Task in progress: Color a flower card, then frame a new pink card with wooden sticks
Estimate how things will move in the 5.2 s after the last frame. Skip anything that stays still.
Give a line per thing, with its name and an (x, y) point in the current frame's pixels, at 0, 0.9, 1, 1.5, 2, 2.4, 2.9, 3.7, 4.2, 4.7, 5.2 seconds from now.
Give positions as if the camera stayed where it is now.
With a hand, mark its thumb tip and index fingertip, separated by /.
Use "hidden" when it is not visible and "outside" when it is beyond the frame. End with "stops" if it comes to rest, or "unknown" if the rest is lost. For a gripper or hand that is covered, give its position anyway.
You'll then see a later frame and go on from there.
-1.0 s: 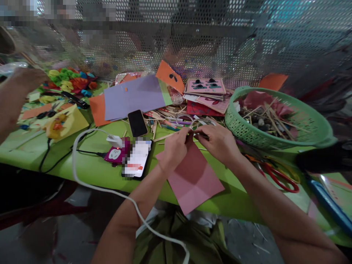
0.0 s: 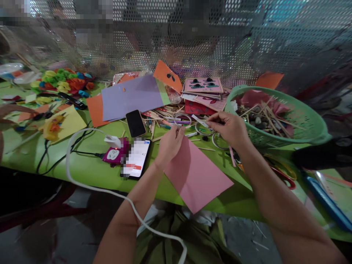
pink paper sheet: (195, 172) (189, 195) (189, 195) (198, 123) (197, 134) stops
thin white tape roll: (217, 128) (220, 130) (220, 130) (256, 113) (208, 132) (206, 131) (205, 132) (205, 132) (208, 130) (210, 132) (210, 133)
left hand: (182, 129)/(182, 137) (186, 163)/(186, 158) (185, 162)/(186, 160) (174, 113)/(176, 120) (190, 120)/(195, 122) (190, 119)/(190, 123) (189, 118)/(192, 122) (187, 117)/(191, 123) (187, 117)/(189, 126) (190, 117)/(191, 125) (191, 118)/(189, 125)
right hand: (205, 123)/(205, 124) (209, 118)/(212, 121) (209, 118)/(211, 121) (245, 107)/(241, 113) (199, 120)/(201, 125) (197, 118)/(199, 123) (195, 118)/(196, 123) (195, 119)/(195, 123) (199, 117)/(197, 121) (199, 116)/(194, 112) (198, 116)/(196, 123)

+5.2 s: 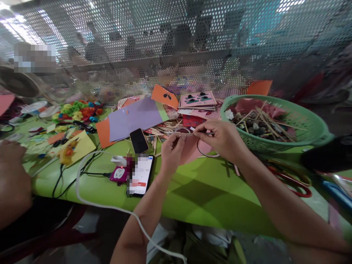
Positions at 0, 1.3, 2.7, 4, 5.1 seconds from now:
pink paper sheet: (194, 147) (198, 149) (201, 157) (201, 167) (198, 173)
thin white tape roll: (207, 146) (216, 137) (215, 146) (205, 145) (210, 143)
left hand: (186, 134)/(187, 140) (180, 133)/(181, 134) (196, 144)/(193, 141) (193, 148)/(189, 150) (192, 152)/(189, 155)
right hand: (193, 131)/(193, 137) (205, 133)/(208, 137) (200, 138)/(206, 143) (190, 133)/(198, 138) (200, 128)/(205, 132)

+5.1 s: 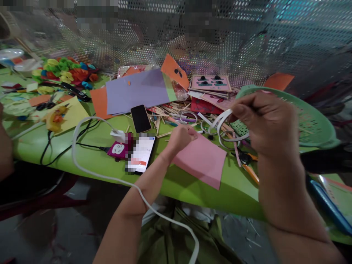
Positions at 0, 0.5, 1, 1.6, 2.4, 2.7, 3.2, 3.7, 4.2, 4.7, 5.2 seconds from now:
pink paper sheet: (199, 158) (201, 152) (200, 164) (198, 177) (202, 156) (206, 163) (207, 175) (196, 181) (196, 180) (198, 182) (195, 180)
thin white tape roll: (188, 118) (188, 118) (188, 118) (188, 118) (197, 103) (204, 103) (209, 122) (221, 133) (224, 131) (219, 126) (223, 129)
left hand: (196, 138)/(193, 140) (196, 128)/(186, 134) unknown

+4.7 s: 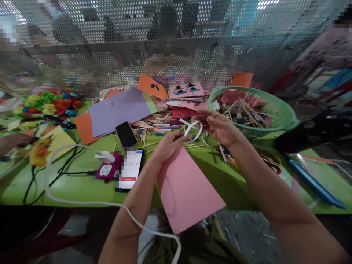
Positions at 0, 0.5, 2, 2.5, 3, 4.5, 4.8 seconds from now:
pink paper sheet: (187, 188) (185, 186) (196, 149) (198, 151) (198, 150) (191, 148) (186, 143)
thin white tape roll: (194, 131) (196, 133) (198, 144) (196, 143) (197, 143) (204, 139) (212, 134)
left hand: (190, 137)/(187, 141) (191, 139)/(188, 143) (182, 134)/(177, 133) (184, 134)/(186, 133) (186, 133)/(185, 134) (173, 128)/(174, 132) (166, 124)/(165, 129)
right hand: (205, 120)/(198, 114) (199, 125)/(199, 124) (188, 134)/(193, 131) (186, 134)/(189, 132) (185, 133)/(188, 132) (191, 129)/(193, 134) (197, 128)/(201, 131)

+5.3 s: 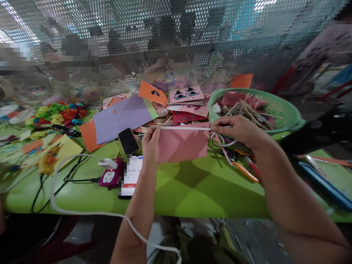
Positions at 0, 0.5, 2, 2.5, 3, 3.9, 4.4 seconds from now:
thin white tape roll: (223, 138) (225, 132) (226, 132) (226, 132) (226, 133) (229, 136) (231, 136)
left hand: (160, 128)/(159, 133) (160, 127)/(158, 131) (158, 127)/(156, 131) (158, 128)/(156, 130) (165, 130)/(162, 130) (181, 133)/(185, 138) (192, 133)/(195, 137)
right hand: (207, 129)/(209, 133) (209, 126)/(212, 123) (208, 125)/(212, 127) (208, 125)/(212, 127) (210, 127)/(215, 128) (211, 130)/(216, 131) (211, 130)/(215, 132)

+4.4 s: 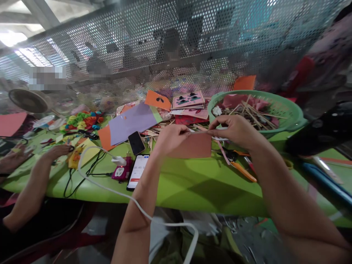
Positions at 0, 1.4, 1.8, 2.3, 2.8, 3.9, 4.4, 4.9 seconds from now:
pink paper sheet: (186, 144) (201, 170) (200, 170) (192, 169) (192, 162) (192, 169) (194, 173) (198, 174)
thin white tape roll: (221, 136) (213, 139) (204, 137) hidden hidden hidden hidden hidden
red-handled scissors: hidden (273, 166) (273, 166) (273, 166) (273, 166) hidden (251, 170) (240, 165)
left hand: (188, 134)/(191, 138) (198, 143)/(196, 145) (194, 142)/(190, 146) (186, 139)/(184, 143) (184, 138)/(181, 142) (191, 140)/(185, 142) (191, 143)/(188, 147) (193, 145)/(190, 148)
right hand: (202, 131)/(209, 133) (201, 135)/(200, 135) (196, 132)/(196, 132) (192, 149)/(187, 149) (190, 168)/(187, 168) unknown

